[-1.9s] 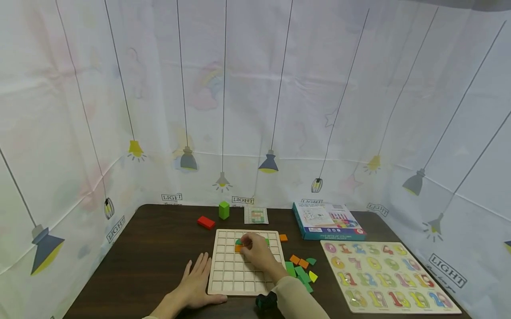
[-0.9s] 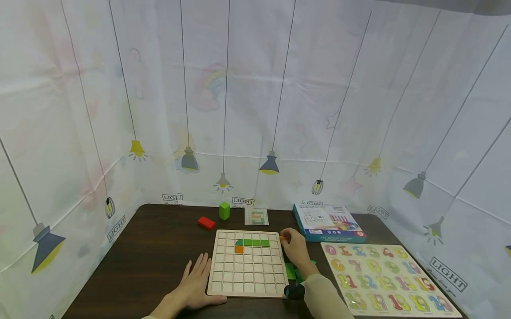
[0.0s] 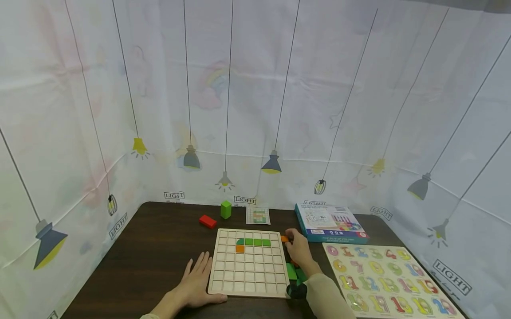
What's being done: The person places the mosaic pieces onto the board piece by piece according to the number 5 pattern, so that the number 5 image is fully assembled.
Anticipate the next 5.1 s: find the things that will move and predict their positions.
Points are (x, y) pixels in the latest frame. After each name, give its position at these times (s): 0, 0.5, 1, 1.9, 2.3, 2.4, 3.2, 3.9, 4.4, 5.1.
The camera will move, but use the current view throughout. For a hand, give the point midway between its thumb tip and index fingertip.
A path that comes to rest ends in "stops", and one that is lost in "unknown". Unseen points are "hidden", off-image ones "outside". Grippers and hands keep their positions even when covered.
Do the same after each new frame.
orange square tile: (285, 238) (286, 242) (288, 242) (269, 244) (257, 248) (254, 249) (239, 255) stops
right hand: (293, 234) (295, 237) (296, 237) (279, 237) (268, 242) (265, 243) (250, 248) (251, 248) (255, 247) (280, 246)

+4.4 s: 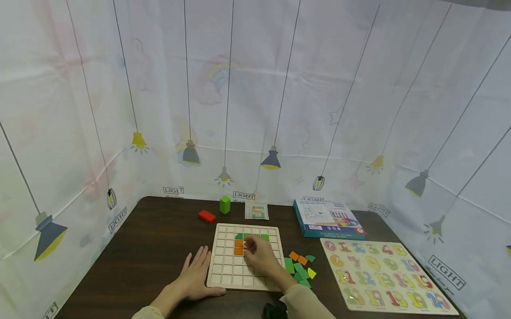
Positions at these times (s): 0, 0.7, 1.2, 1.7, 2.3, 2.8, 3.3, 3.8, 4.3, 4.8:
orange square tile: (294, 255) hidden hidden hidden (293, 255) (293, 254) (291, 250) (279, 248) (266, 249) (254, 250)
right hand: (254, 242) (278, 241) (294, 243) (301, 245) (301, 246) (301, 246) (298, 243) (288, 241) (274, 242) (263, 243)

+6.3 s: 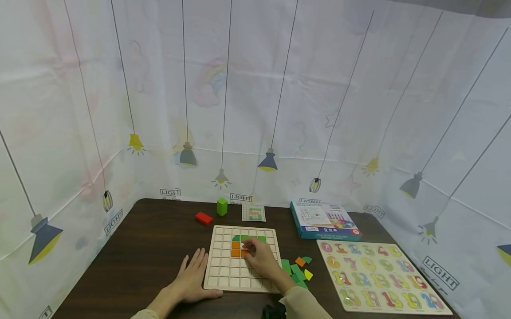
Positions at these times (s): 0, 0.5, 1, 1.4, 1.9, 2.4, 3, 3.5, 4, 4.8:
orange square tile: (300, 261) (300, 261) (300, 261) (300, 261) (299, 261) (299, 260) (299, 259) (297, 257) (297, 255) (275, 250)
right hand: (253, 245) (257, 245) (272, 245) (289, 245) (303, 246) (306, 251) (305, 253) (304, 251) (304, 249) (283, 243)

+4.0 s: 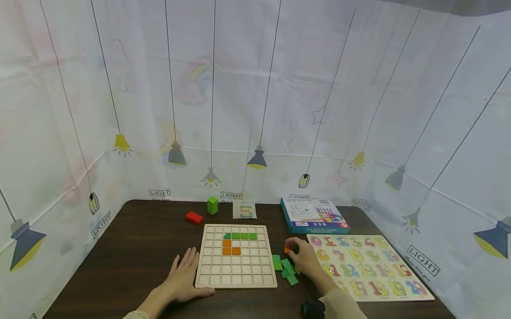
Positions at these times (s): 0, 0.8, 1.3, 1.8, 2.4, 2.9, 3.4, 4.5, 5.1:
orange square tile: (287, 250) (266, 246) (254, 248) (246, 250) stops
right hand: (294, 244) (273, 239) (261, 241) (254, 243) (253, 243) (262, 241) (280, 241) (308, 259) (306, 263)

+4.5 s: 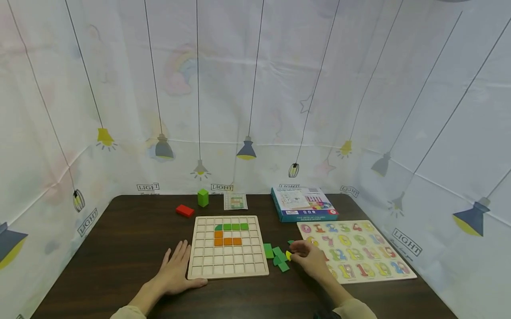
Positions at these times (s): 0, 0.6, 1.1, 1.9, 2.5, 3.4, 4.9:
yellow quarter-circle tile: (288, 255) (289, 256) (292, 256) (292, 255) (289, 249) (267, 240) (245, 242)
right hand: (298, 247) (296, 251) (294, 251) (296, 248) (295, 242) (273, 234) (253, 234)

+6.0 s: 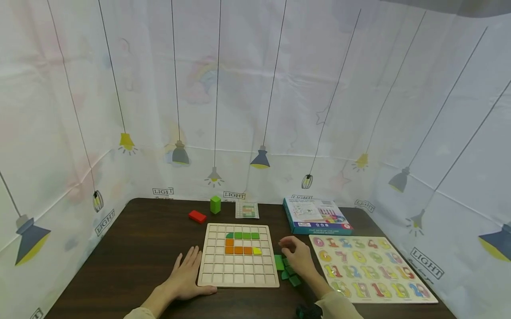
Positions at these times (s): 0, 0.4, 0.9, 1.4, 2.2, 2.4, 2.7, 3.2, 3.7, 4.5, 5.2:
green square tile: (287, 261) (287, 261) (287, 261) (287, 261) (279, 254) (274, 254) (266, 256) (257, 257) stops
right hand: (289, 242) (296, 247) (298, 252) (297, 254) (289, 248) (284, 248) (277, 250) (269, 251) (268, 251) (278, 248) (290, 250)

